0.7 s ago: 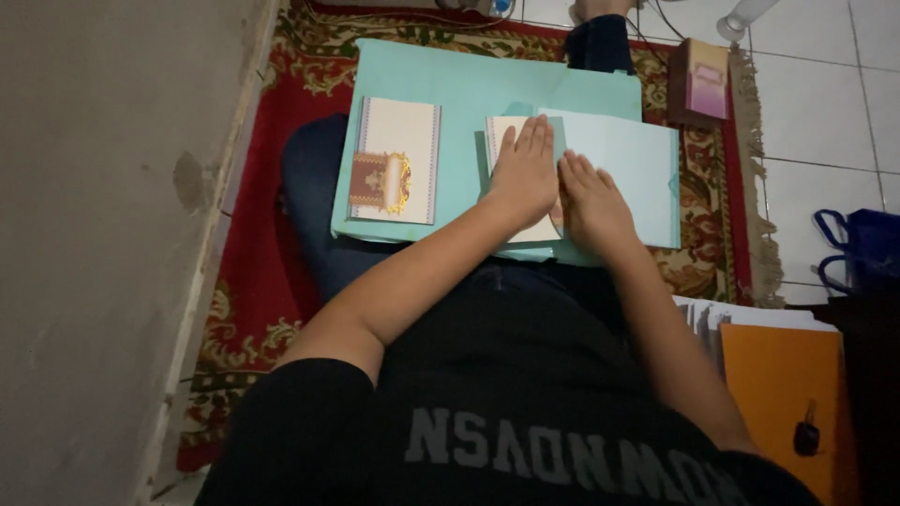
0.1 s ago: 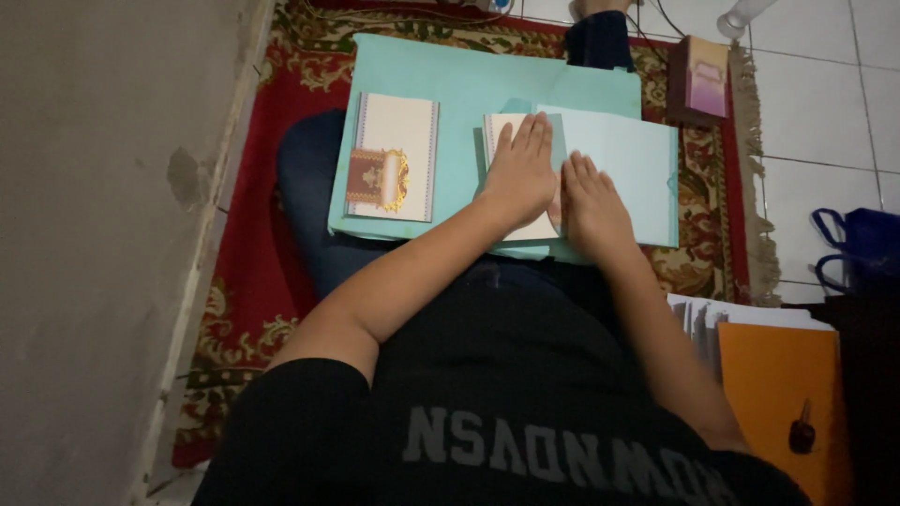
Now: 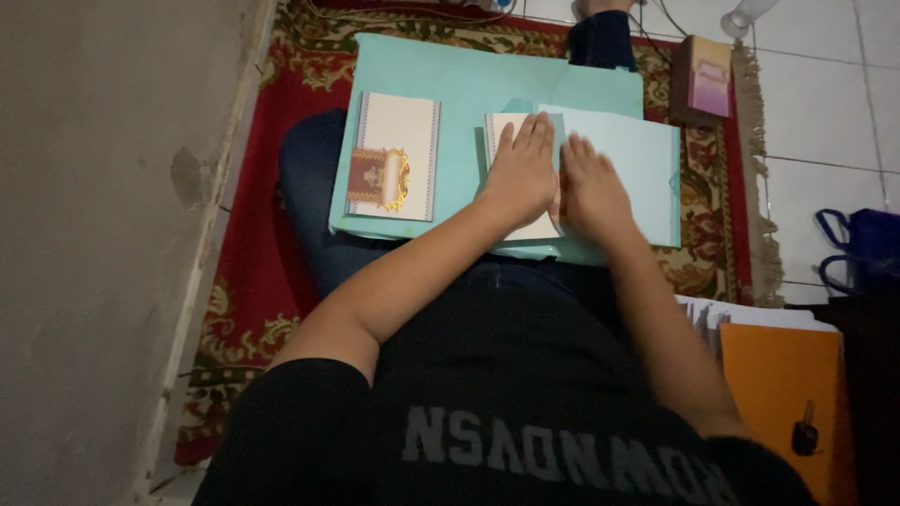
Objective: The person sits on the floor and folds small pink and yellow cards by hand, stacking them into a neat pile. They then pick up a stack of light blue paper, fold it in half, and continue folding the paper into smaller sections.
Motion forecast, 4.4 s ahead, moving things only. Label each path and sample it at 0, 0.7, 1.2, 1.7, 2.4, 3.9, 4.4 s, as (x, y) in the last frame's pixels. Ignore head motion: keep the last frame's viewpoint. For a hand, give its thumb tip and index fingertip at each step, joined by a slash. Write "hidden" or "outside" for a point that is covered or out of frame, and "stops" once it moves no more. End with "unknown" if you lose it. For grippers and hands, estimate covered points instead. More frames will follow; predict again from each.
left hand: (548, 168)/(550, 125) (548, 167)/(551, 126) (568, 173)/(553, 127) (566, 166)/(568, 169) (555, 168)/(573, 138) (548, 158)/(546, 121) (548, 157)/(545, 119)
right hand: (558, 194)/(562, 143) (571, 179)/(552, 133) (579, 225)/(564, 186) (595, 204)/(605, 160) (566, 201)/(564, 170) (559, 167)/(555, 133) (563, 194)/(560, 159)

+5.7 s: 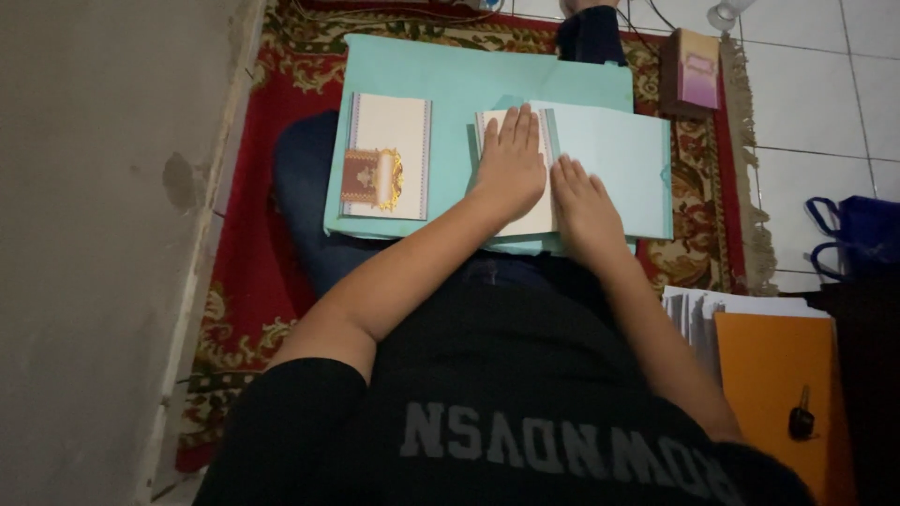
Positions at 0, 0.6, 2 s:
cream invitation card with gold ornament and light blue inside: (517, 173) (517, 173) (395, 159)
left hand: (537, 154)/(534, 118) (536, 153)/(533, 116) (358, 156)/(361, 166)
right hand: (557, 203)/(553, 164) (574, 233)/(565, 205) (675, 157)/(670, 158)

